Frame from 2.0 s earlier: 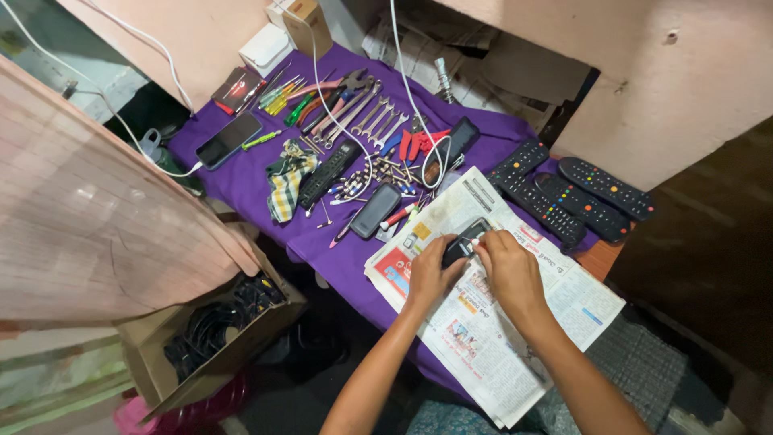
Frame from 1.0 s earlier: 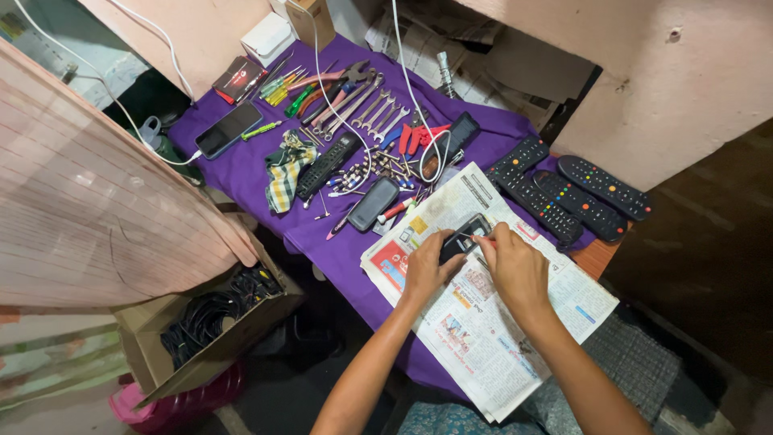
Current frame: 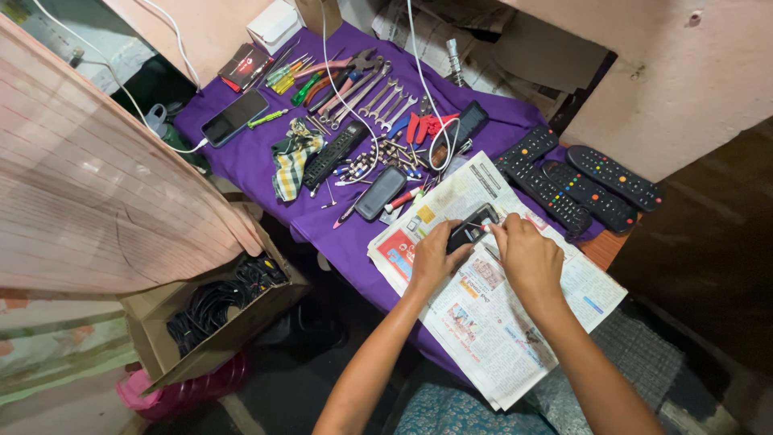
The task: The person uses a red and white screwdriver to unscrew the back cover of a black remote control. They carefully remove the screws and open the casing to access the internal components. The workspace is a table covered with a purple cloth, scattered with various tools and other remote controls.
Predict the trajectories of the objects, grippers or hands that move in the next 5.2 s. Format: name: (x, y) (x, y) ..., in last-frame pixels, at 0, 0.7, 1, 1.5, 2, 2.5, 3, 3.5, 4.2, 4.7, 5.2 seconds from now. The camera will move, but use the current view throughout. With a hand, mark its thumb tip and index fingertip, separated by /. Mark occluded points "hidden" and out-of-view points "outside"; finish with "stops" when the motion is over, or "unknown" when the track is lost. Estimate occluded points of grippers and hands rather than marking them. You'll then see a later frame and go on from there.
black mobile phone with open back: (471, 228) (471, 229) (469, 227) (471, 230) (480, 232) (480, 242) (472, 210) (521, 211) (558, 194) (580, 201) (580, 218)
red and white screwdriver: (489, 227) (485, 230) (523, 235) (536, 264) (553, 259) (567, 263) (592, 231) (591, 224) (631, 221) (651, 266) hidden
left hand: (472, 247)/(459, 224) (472, 247)/(459, 225) (470, 246)/(445, 213) (473, 246)/(450, 216) (468, 245)/(469, 242) (469, 249)/(474, 246) (451, 210)/(451, 203) (479, 200)/(496, 193) (523, 216)/(538, 155) (525, 202)/(569, 134) (525, 206)/(575, 144)
right hand: (491, 227)/(511, 233) (500, 243)/(486, 229) (515, 239)/(526, 231) (525, 263)/(533, 254) (542, 261)/(553, 247) (554, 260)/(567, 248) (586, 227)/(598, 229) (573, 229)/(583, 198) (597, 221)/(621, 194) (621, 247)/(656, 235) (627, 278)/(638, 271)

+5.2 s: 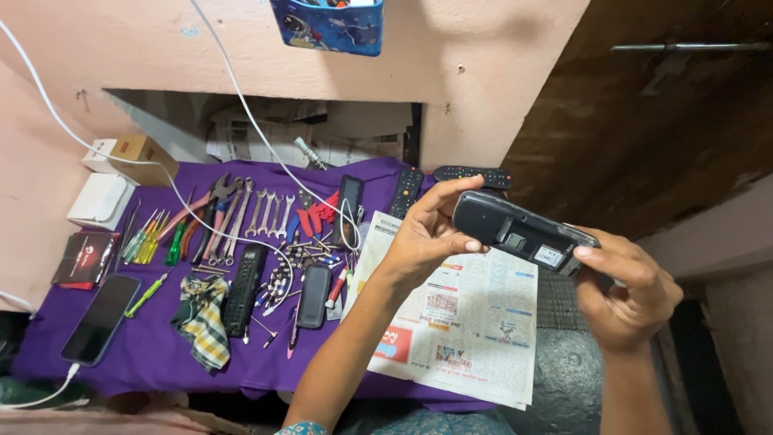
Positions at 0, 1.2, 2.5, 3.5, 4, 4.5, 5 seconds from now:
black mobile phone with open back: (523, 233) (523, 229) (500, 224) (475, 242) (470, 243) (448, 231) (448, 231)
red and white screwdriver: hidden (578, 248) (560, 258) (511, 231) (521, 231) (512, 221) (497, 211)
left hand: (479, 248)/(480, 181) (493, 257)/(501, 188) (466, 224)/(475, 177) (461, 221)/(485, 197) (466, 221)/(485, 198) (448, 198)/(470, 181) (443, 193)/(469, 183)
right hand: (581, 255)/(591, 251) (556, 241)/(580, 237) (542, 251)/(559, 243) (492, 231)/(526, 220) (504, 230)/(538, 225) (500, 219)/(528, 223) (502, 215)/(522, 222)

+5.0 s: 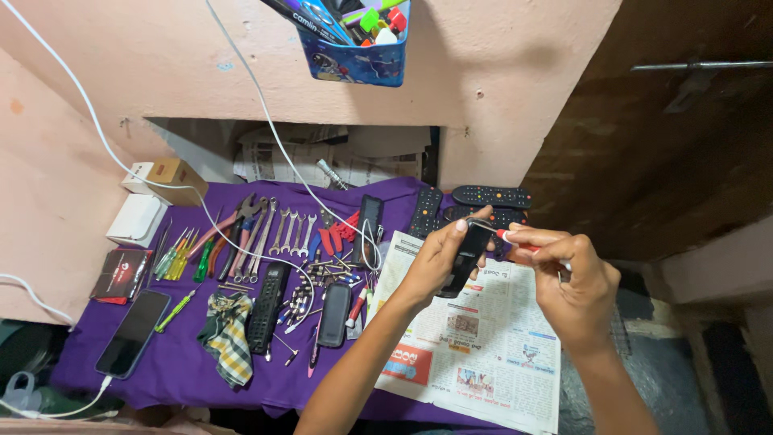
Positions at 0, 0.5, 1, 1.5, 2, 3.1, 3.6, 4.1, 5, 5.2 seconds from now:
black mobile phone with open back: (466, 257) (469, 259) (464, 257) (464, 257) (468, 247) (465, 245) (464, 245) (453, 217) stops
red and white screwdriver: (517, 240) (543, 231) (535, 225) (540, 222) (539, 216) (544, 212) (545, 214) (530, 220) (518, 218) (510, 217)
left hand: (461, 220)/(486, 209) (469, 221)/(496, 211) (462, 213)/(490, 208) (463, 211)/(491, 210) (464, 202)/(492, 201) (461, 200)/(487, 196) (461, 201)/(485, 198) (470, 220)/(463, 183) (465, 220)/(465, 183) (462, 222)/(463, 189)
right hand: (522, 244)/(543, 252) (522, 230)/(573, 228) (525, 221)/(579, 232) (533, 221)/(577, 222) (522, 216)/(582, 226) (525, 207)/(585, 219) (526, 213)/(578, 212) (527, 223)/(526, 209) (516, 226)/(514, 203) (513, 232)/(513, 208)

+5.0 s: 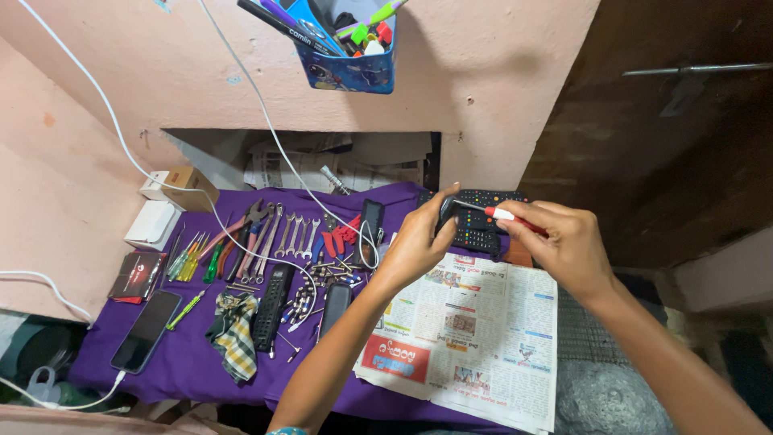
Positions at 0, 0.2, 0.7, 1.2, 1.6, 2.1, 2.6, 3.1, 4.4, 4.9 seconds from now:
black mobile phone with open back: (444, 216) (444, 217) (440, 212) (447, 216) (443, 213) (443, 208) (443, 210) (444, 210) (447, 240) (459, 254)
red and white screwdriver: (507, 217) (497, 216) (489, 211) (492, 217) (486, 212) (489, 213) (483, 210) (491, 214) (540, 212) (536, 212)
left hand: (456, 220)/(457, 185) (454, 223)/(456, 191) (453, 215)/(453, 183) (454, 221)/(455, 178) (453, 219)/(457, 183) (451, 210)/(451, 171) (452, 213)/(454, 177) (455, 213)/(459, 177) (465, 224)/(480, 200) (476, 241)/(503, 222)
right hand: (504, 225)/(503, 204) (500, 230)/(500, 207) (495, 222)/(492, 203) (498, 219)/(482, 229) (495, 230)/(490, 202) (497, 221)/(482, 202) (491, 229)/(479, 200) (497, 222)/(483, 197) (519, 213)/(535, 204) (514, 219)/(550, 197)

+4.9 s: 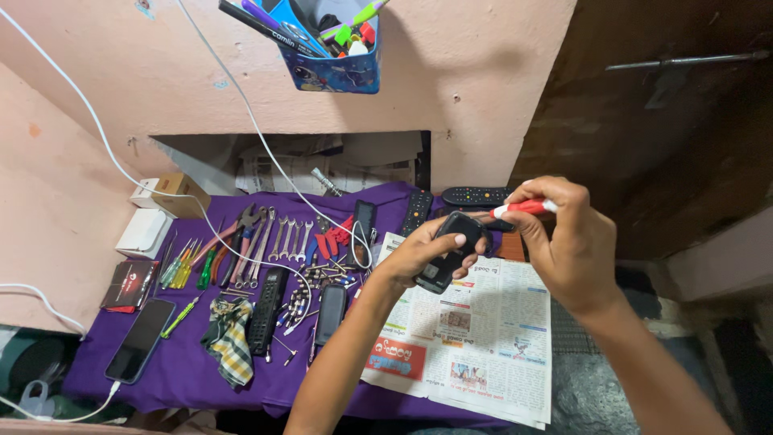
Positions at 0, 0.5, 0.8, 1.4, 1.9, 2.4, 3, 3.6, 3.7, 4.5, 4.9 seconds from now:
black mobile phone with open back: (449, 251) (456, 257) (457, 256) (461, 255) (461, 255) (468, 247) stops
red and white screwdriver: (522, 208) (496, 224) (497, 223) (503, 226) (495, 223) (497, 208) (506, 199) (513, 197) (508, 197) (509, 193) (517, 195)
left hand: (466, 238)/(492, 218) (475, 247)/(484, 250) (476, 245)/(484, 246) (480, 242)/(488, 243) (482, 240)/(488, 243) (487, 227)/(497, 226) (490, 224)/(501, 224) (488, 222)/(499, 227) (488, 223)/(501, 222) (485, 226)/(505, 210) (485, 226)/(502, 215)
right hand: (501, 215)/(535, 192) (481, 233)/(510, 213) (480, 234)/(509, 214) (483, 230)/(500, 226) (487, 230)/(508, 218) (504, 208)/(515, 204) (504, 203)/(522, 199) (503, 203)/(538, 194) (505, 204)/(533, 194) (512, 197)/(536, 191) (504, 202)/(549, 191)

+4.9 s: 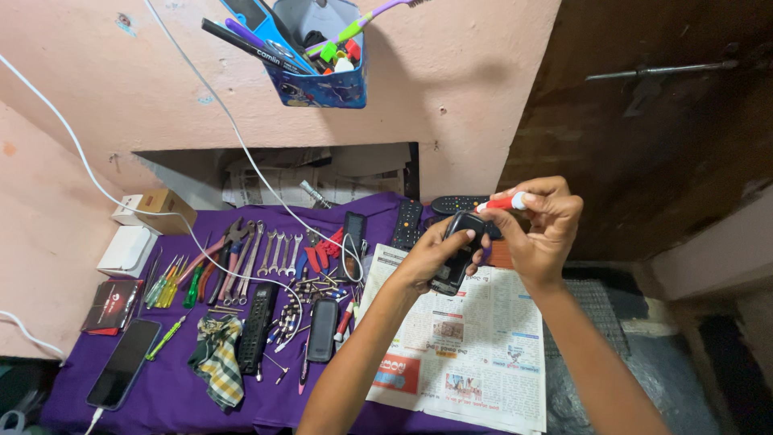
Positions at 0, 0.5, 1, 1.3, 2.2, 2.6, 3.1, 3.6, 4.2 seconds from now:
red and white screwdriver: (501, 203) (505, 204) (500, 213) (511, 210) (507, 222) (499, 230) (493, 228) (499, 229) (500, 225)
left hand: (472, 233)/(489, 222) (474, 234)/(492, 219) (476, 236)/(489, 228) (475, 235)/(487, 229) (472, 238)/(487, 224) (475, 243)/(484, 239) (471, 237)/(485, 223) stops
right hand: (489, 210)/(532, 199) (499, 212)/(535, 199) (499, 219)/(515, 207) (506, 216)/(546, 205) (497, 225)/(520, 219) (495, 232)/(503, 229) (476, 240)/(517, 228) (484, 233)/(515, 227) (488, 227)/(491, 218)

